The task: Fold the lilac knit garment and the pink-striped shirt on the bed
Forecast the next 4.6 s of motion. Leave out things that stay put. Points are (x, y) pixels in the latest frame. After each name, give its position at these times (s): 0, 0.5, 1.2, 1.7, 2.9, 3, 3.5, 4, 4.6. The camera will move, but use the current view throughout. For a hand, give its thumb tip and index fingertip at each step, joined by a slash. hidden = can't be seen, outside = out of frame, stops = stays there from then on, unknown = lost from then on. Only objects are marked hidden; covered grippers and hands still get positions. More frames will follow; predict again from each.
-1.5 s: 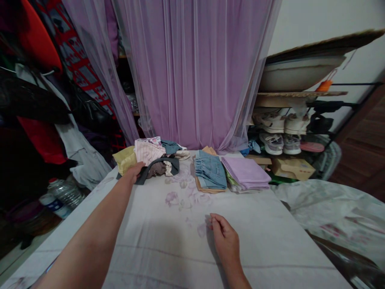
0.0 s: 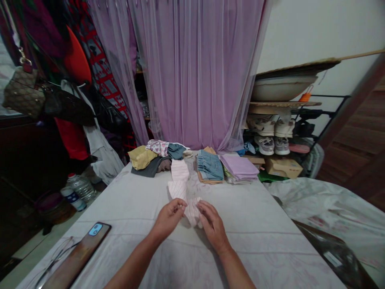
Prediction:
pink-striped white pants: (180, 188) (196, 205) (189, 218) (181, 193) (165, 185) (170, 175) (196, 224) (201, 236) (194, 233)
left hand: (188, 208)/(186, 208) (183, 201)/(182, 193) (191, 252)/(198, 238) (191, 200)/(194, 214) (143, 154)/(145, 154) (149, 155)/(149, 155) (193, 198)/(193, 202) (170, 208)/(171, 210) (170, 215)/(168, 214)
right hand: (198, 215)/(195, 204) (207, 195)/(203, 201) (212, 222)/(210, 227) (201, 227)/(200, 213) (188, 164)/(177, 165) (207, 158)/(196, 159) (212, 197)/(207, 200) (244, 200)/(234, 195) (245, 215)/(248, 204)

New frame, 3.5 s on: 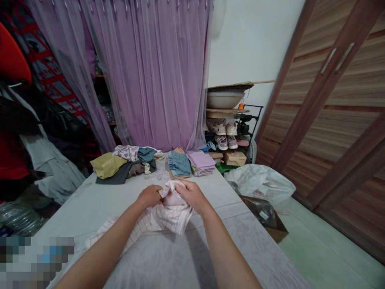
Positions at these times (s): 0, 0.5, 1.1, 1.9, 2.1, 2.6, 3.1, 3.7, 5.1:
pink-striped white pants: (165, 214) (171, 223) (167, 226) (170, 201) (167, 215) (171, 220) (168, 210) (165, 210) (167, 216)
left hand: (163, 195)/(164, 198) (142, 210)/(144, 212) (143, 216)/(141, 216) (129, 209)/(123, 214) (132, 214)/(125, 220) (142, 188)/(141, 181) unknown
right hand: (174, 186)/(173, 190) (198, 184)/(193, 183) (207, 200)/(210, 191) (202, 208)/(203, 210) (201, 212)/(204, 218) (198, 204)/(200, 203) (203, 182)/(202, 179) (202, 210)/(203, 197) (204, 199)/(204, 197)

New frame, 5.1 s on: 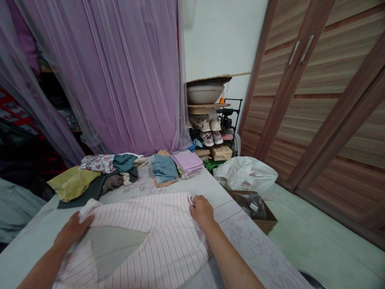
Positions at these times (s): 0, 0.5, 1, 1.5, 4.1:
pink-striped white pants: (153, 234) (159, 219) (155, 216) (161, 233) (158, 216)
right hand: (193, 205)/(193, 202) (200, 190)/(201, 184) (200, 191)/(200, 186) (206, 209)/(211, 200) (206, 199)/(208, 200)

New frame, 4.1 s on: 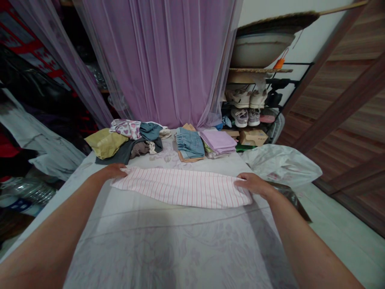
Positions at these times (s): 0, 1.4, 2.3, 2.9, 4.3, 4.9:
pink-striped white pants: (182, 188) (173, 191) (178, 190) (175, 188) (187, 197) (195, 205)
left hand: (126, 173)/(126, 169) (203, 208)/(204, 199) (227, 164)/(228, 165) (243, 168)/(243, 168) (193, 178)/(182, 187) (204, 192)/(198, 200)
right hand: (235, 183)/(236, 184) (239, 180)/(238, 179) (250, 179)/(248, 172) (240, 179)/(240, 184) (252, 200)/(240, 180) (250, 198)/(240, 188)

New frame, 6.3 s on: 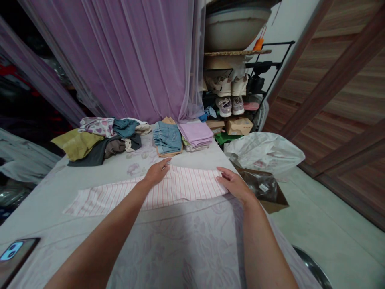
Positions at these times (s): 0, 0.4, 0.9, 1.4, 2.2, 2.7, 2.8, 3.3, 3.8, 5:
pink-striped white pants: (159, 192) (157, 190) (150, 184) (144, 187) (143, 189) (147, 192) (147, 192) (141, 199) (142, 196) (147, 195)
left hand: (168, 167)/(170, 158) (167, 166)/(170, 157) (175, 203)/(174, 199) (172, 200)/(172, 202) (169, 202)/(170, 203) (158, 201)/(161, 201) (141, 202)/(145, 201) (80, 204)/(77, 204) (70, 196)/(73, 197) (82, 196)/(85, 192)
right hand: (216, 178)/(214, 169) (218, 175)/(217, 167) (216, 178)/(216, 169) (215, 182)/(214, 167) (202, 171)/(196, 164) (190, 186)/(188, 177) (191, 186)/(190, 179) (193, 185)/(194, 183) stops

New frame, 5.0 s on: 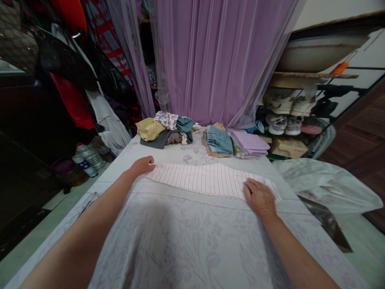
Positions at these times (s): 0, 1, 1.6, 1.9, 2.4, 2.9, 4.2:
pink-striped white pants: (207, 180) (200, 174) (195, 175) stops
left hand: (152, 166)/(153, 164) (144, 164)/(140, 164) (171, 186)/(172, 185) (168, 185)/(170, 186) (168, 186)/(169, 188) (171, 175)/(172, 168) (143, 170)/(139, 166)
right hand: (246, 186)/(244, 184) (253, 171)/(258, 164) (208, 189)/(204, 188) (208, 188)/(205, 189) (209, 189)/(206, 192) (205, 161)/(203, 158) (205, 183)/(205, 179)

